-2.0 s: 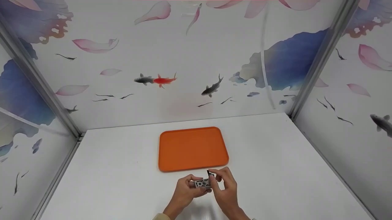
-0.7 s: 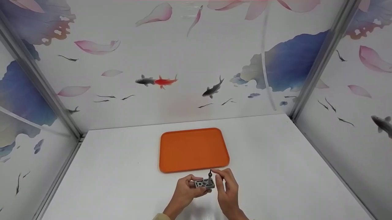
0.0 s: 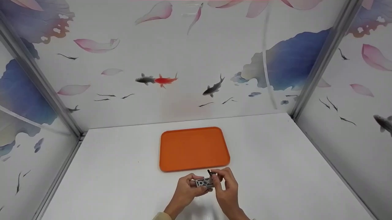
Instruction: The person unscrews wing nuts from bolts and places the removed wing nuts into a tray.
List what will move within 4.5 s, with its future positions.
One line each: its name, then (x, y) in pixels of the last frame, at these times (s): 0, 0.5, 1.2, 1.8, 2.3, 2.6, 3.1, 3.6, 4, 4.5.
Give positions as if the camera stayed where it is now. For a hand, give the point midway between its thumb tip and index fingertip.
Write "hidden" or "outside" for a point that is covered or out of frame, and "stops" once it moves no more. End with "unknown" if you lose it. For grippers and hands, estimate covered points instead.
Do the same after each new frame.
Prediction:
gray metal bracket with bolt: (205, 183) (205, 183) (205, 182) (205, 183) (205, 183) (205, 183) (205, 183) (204, 185) (202, 191) (201, 189)
black wing nut: (210, 173) (211, 174) (211, 173) (210, 173) (211, 174) (211, 173) (210, 172) (211, 171) (214, 161) (213, 156)
left hand: (208, 183) (208, 183) (208, 183) (208, 183) (209, 183) (209, 183) (208, 184) (208, 186) (205, 192) (205, 192)
right hand: (215, 173) (218, 172) (214, 172) (215, 173) (218, 172) (217, 172) (214, 174) (215, 172) (217, 162) (215, 157)

